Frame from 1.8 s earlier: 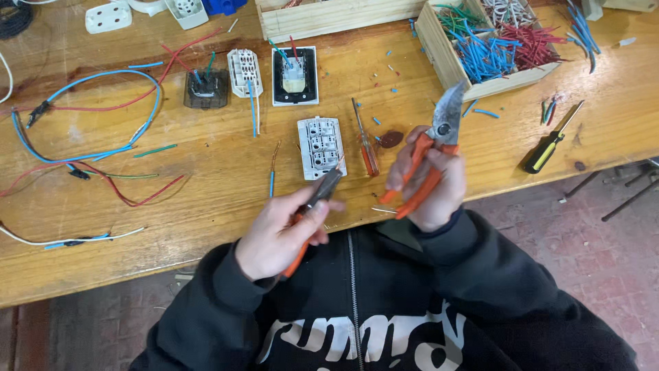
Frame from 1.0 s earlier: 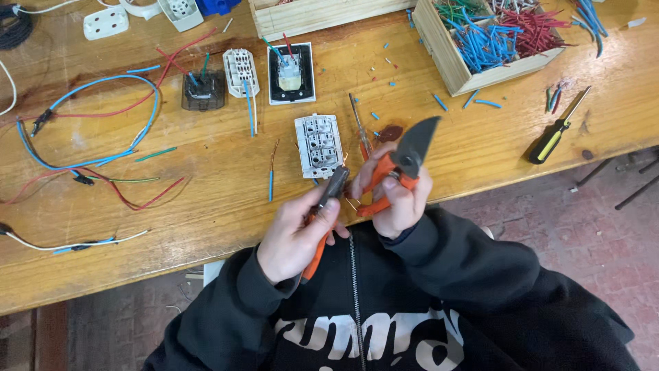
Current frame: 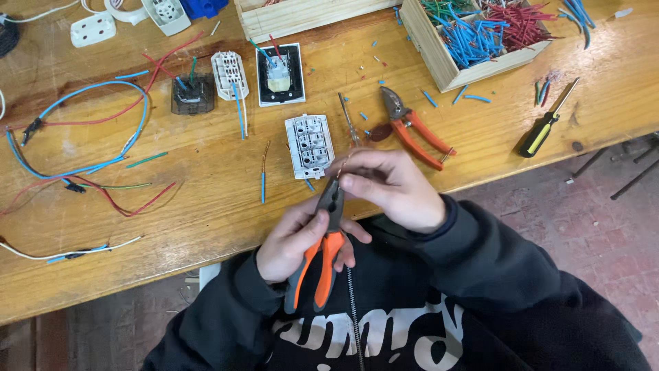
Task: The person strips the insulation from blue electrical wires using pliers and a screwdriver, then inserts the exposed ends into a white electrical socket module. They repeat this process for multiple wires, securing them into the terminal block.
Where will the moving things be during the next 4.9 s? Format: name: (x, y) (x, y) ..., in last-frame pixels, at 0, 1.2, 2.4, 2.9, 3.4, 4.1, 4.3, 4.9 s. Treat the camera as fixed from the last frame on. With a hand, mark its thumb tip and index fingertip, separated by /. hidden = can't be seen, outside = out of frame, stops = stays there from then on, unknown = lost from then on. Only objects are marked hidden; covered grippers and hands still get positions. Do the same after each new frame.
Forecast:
orange and grey combination pliers: (324, 239) (215, 199) (192, 137) (197, 162) (198, 183) (276, 136) (302, 124) (264, 194)
bare copper wire piece: (344, 162) (356, 100) outside hidden hidden hidden hidden hidden
short half-stripped blue wire: (264, 175) (264, 175) (264, 175) (264, 175) (264, 175) (264, 175) (266, 178) (236, 147)
left hand: (320, 210)/(355, 194) (238, 179)/(227, 163) (214, 151)/(212, 149) (218, 145)/(206, 146) (221, 149)/(201, 143) (232, 166)/(250, 151) (255, 180)/(267, 183) (226, 159)/(235, 139)
right hand: (344, 181)/(330, 170) (366, 90)/(361, 91) outside (318, 137)/(310, 128) (299, 211)/(291, 201) (300, 180)/(291, 164) (322, 160)/(315, 135) (290, 210)/(288, 175)

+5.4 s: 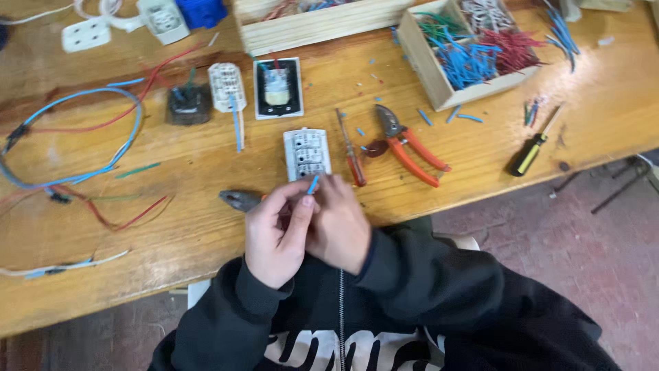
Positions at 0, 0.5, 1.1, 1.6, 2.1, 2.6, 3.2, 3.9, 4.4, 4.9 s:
orange-handled pruning shears: (405, 143) (401, 145) (379, 160) (343, 201) (342, 213) stops
short half-stripped blue wire: (311, 189) (313, 182) (296, 172) (308, 185) (312, 190) (311, 192) (308, 195) (305, 192) (303, 191) (304, 196)
left hand: (309, 197)/(317, 184) (307, 190)/(322, 187) (285, 186)/(300, 176) (296, 192)/(305, 187) (312, 202)/(315, 192) (300, 203)/(309, 192) (297, 205)/(311, 203) (299, 204)/(308, 195) (293, 202)/(302, 198) (291, 204)/(304, 203)
right hand: (298, 219)/(304, 198) (396, 178)/(414, 144) (369, 219)/(357, 142) (338, 214)/(331, 180) (344, 222)/(330, 181) (343, 222)/(323, 182) (332, 220)/(324, 188) (339, 225)/(327, 192) (340, 223)/(328, 190) (341, 219)/(329, 189)

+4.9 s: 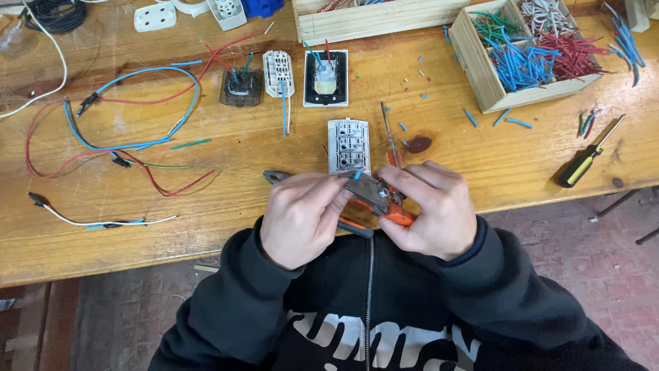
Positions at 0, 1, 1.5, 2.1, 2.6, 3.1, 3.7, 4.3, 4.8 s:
orange-handled pruning shears: (385, 203) (392, 204) (396, 205) (430, 160) (390, 199) (393, 198) (387, 201) (400, 209) (400, 204)
short half-stripped blue wire: (353, 178) (356, 184) (357, 188) (343, 174) (347, 173) (355, 167) (357, 175) (363, 203) (361, 190)
left hand: (343, 182)/(354, 184) (351, 188)/(364, 185) (351, 194)/(366, 192) (339, 178)/(354, 179) (353, 178)/(348, 172) (349, 174)/(355, 177) (344, 180)/(351, 187) (355, 204)/(362, 209) (359, 195)/(366, 188)
right hand: (385, 205)/(377, 174) (381, 205)/(377, 173) (386, 203)/(382, 176) (412, 177)/(397, 156) (392, 209)/(374, 173) (389, 204)/(378, 167) (377, 210)/(373, 172) (386, 193)/(380, 176) (388, 189)/(386, 172)

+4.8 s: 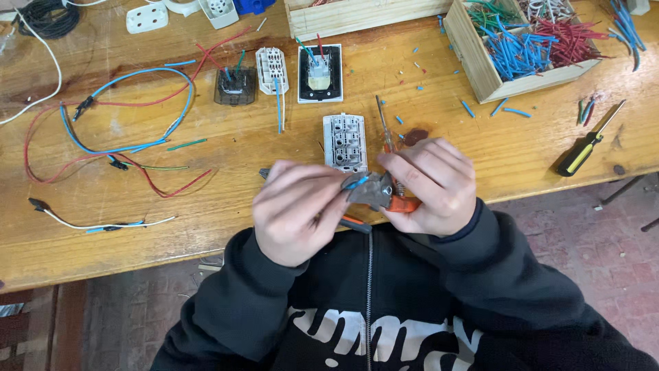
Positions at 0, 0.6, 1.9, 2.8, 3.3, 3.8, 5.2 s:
orange-handled pruning shears: (393, 198) (394, 200) (399, 211) (389, 206) (382, 206) (460, 130) (460, 118)
short half-stripped blue wire: (352, 185) (355, 191) (354, 211) (337, 204) (334, 192) (332, 177) (326, 160)
left hand: (351, 190)/(358, 183) (345, 191)/(358, 191) (351, 214)/(361, 236) (344, 202)/(349, 222) (332, 191)/(344, 207) (333, 171)/(346, 183) (323, 152)/(338, 162)
right hand: (381, 184)/(378, 167) (379, 188)/(375, 164) (382, 210)/(375, 182) (379, 210)/(362, 183) (363, 223)/(349, 188) (451, 142)/(436, 109) (460, 133)/(434, 110)

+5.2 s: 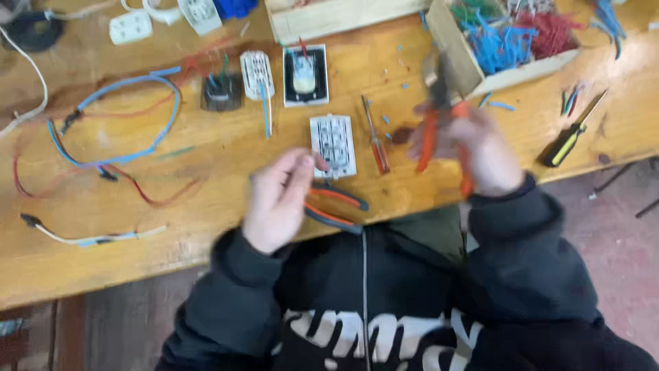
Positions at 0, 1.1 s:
orange-handled pruning shears: (444, 118) (370, 185)
short half-stripped blue wire: (313, 165) (334, 161)
left hand: (309, 157)/(325, 167) (338, 166)/(335, 158)
right hand: (443, 134)/(419, 111) (370, 194)/(357, 160)

